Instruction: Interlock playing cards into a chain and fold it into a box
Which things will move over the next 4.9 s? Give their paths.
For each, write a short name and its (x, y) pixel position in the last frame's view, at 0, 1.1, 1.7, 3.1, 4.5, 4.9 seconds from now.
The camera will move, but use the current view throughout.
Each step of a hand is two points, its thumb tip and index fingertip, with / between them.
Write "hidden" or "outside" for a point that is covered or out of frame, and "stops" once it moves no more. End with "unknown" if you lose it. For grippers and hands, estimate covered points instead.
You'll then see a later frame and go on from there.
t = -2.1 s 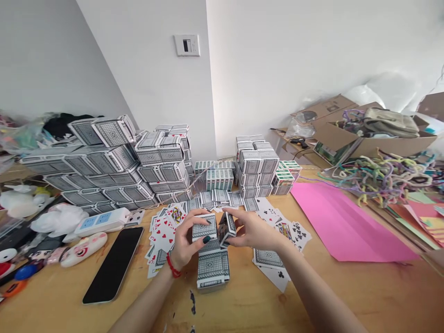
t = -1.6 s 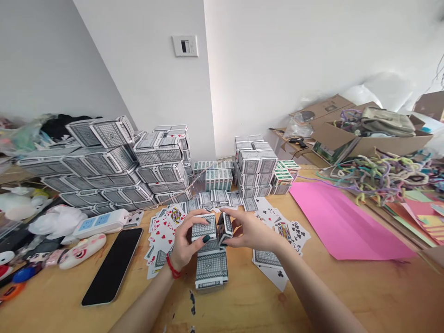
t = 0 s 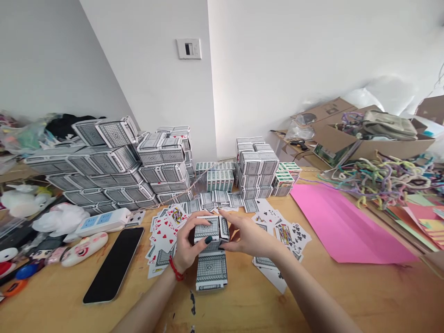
right hand: (223, 249)/(216, 211) (220, 244)/(216, 214) (221, 242)/(217, 212) (217, 249)/(216, 232) (218, 246)/(217, 215) (215, 243)/(213, 227)

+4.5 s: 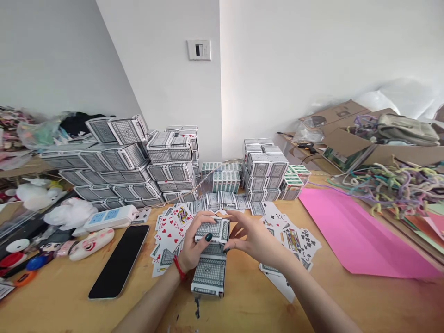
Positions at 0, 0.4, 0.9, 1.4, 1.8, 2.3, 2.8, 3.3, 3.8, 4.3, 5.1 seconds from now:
interlocked playing card box: (211, 256) (210, 256) (211, 257) (210, 257) (209, 258) (210, 261) (212, 263) (208, 269) (207, 274) (224, 259) (226, 231)
left hand: (210, 235)/(216, 226) (209, 235)/(215, 227) (211, 236)/(217, 228) (212, 237)/(219, 228) (211, 236)/(218, 226) (215, 241)/(221, 229) (217, 243)/(222, 232) (219, 239)/(222, 230) (206, 224)/(216, 218) (218, 235)/(220, 210) (223, 243)/(216, 210)
right hand: (225, 248)/(224, 216) (222, 245)/(219, 228) (223, 248)/(219, 230) (221, 246)/(217, 233) (221, 247)/(225, 213) (224, 251)/(228, 214) (223, 253)/(227, 215) (222, 250)/(222, 220) (222, 238)/(209, 240) (225, 236)/(225, 221) (234, 240)/(231, 210)

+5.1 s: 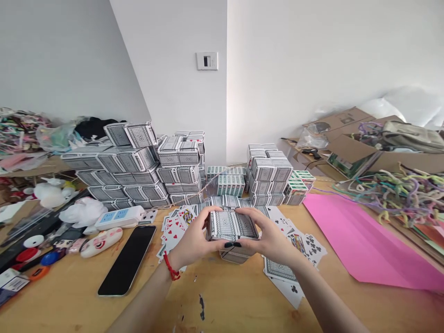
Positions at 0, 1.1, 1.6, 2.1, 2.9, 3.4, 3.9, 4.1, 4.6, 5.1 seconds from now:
interlocked playing card box: (232, 232) (228, 223) (221, 237) (220, 250) (216, 247) (212, 246) stops
left hand: (230, 243)/(223, 212) (219, 224)/(212, 210) (223, 222)/(225, 216) (227, 224)/(227, 229) (219, 216)/(220, 225) (215, 217)/(218, 220) stops
right hand: (240, 241)/(237, 211) (244, 219)/(246, 213) (237, 223)/(232, 217) (232, 227)/(229, 218) (233, 226)/(229, 220) (232, 226)/(231, 225) (234, 226)/(235, 229) (234, 227)/(236, 230) (234, 226)/(236, 230) (238, 221)/(232, 228)

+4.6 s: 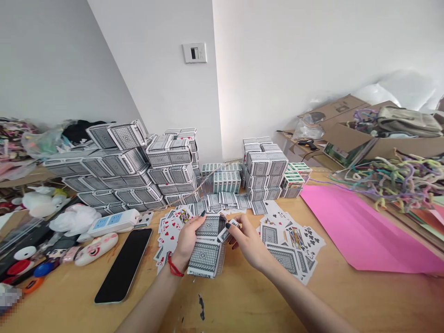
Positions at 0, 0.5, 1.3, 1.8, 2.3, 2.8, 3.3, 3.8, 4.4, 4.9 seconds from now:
interlocked playing card box: (207, 245) (208, 245) (209, 248) (210, 249) (210, 251) (214, 235) (216, 250) (217, 246) (221, 241) (219, 238)
left hand: (209, 216)/(213, 218) (209, 217)/(213, 218) (212, 217)/(214, 222) (214, 219)/(215, 225) (210, 217)/(215, 225) (213, 222)/(214, 224) (214, 222)/(214, 230) (211, 221)/(215, 221) (218, 220)/(221, 213) (210, 222)/(206, 211)
right hand: (230, 224)/(232, 228) (233, 220)/(228, 226) (229, 222)/(228, 229) (228, 223)/(227, 229) (226, 227)/(227, 227) (229, 234)/(229, 219) (229, 231)/(233, 214) (228, 232)/(226, 211) (238, 214)/(231, 204) (238, 214)/(230, 208)

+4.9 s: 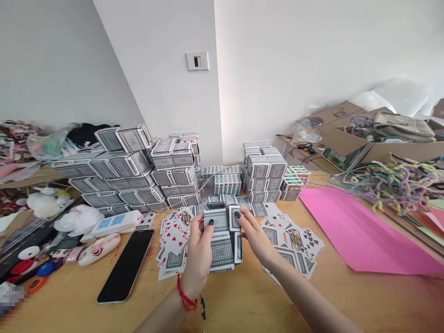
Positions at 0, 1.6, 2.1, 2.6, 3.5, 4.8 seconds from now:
interlocked playing card box: (221, 238) (220, 230) stops

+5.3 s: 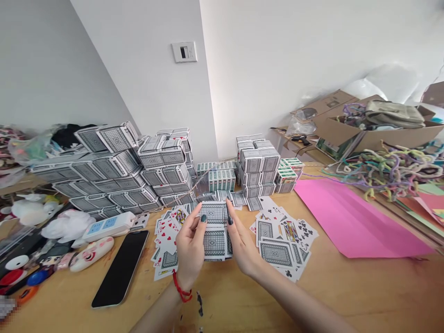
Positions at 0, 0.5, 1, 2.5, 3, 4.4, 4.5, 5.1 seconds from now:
interlocked playing card box: (215, 229) (211, 227) (211, 226) (221, 236) (216, 247) (215, 249) (215, 249) (205, 241)
left hand: (206, 220)/(201, 205) (202, 218)/(197, 203) (202, 217)/(198, 203) (220, 230)/(212, 204) (214, 223)/(216, 223) (214, 223)/(216, 229) (213, 222)/(216, 226) (184, 208)/(191, 213)
right hand: (230, 222)/(227, 202) (225, 228)/(224, 205) (223, 228)/(224, 204) unknown

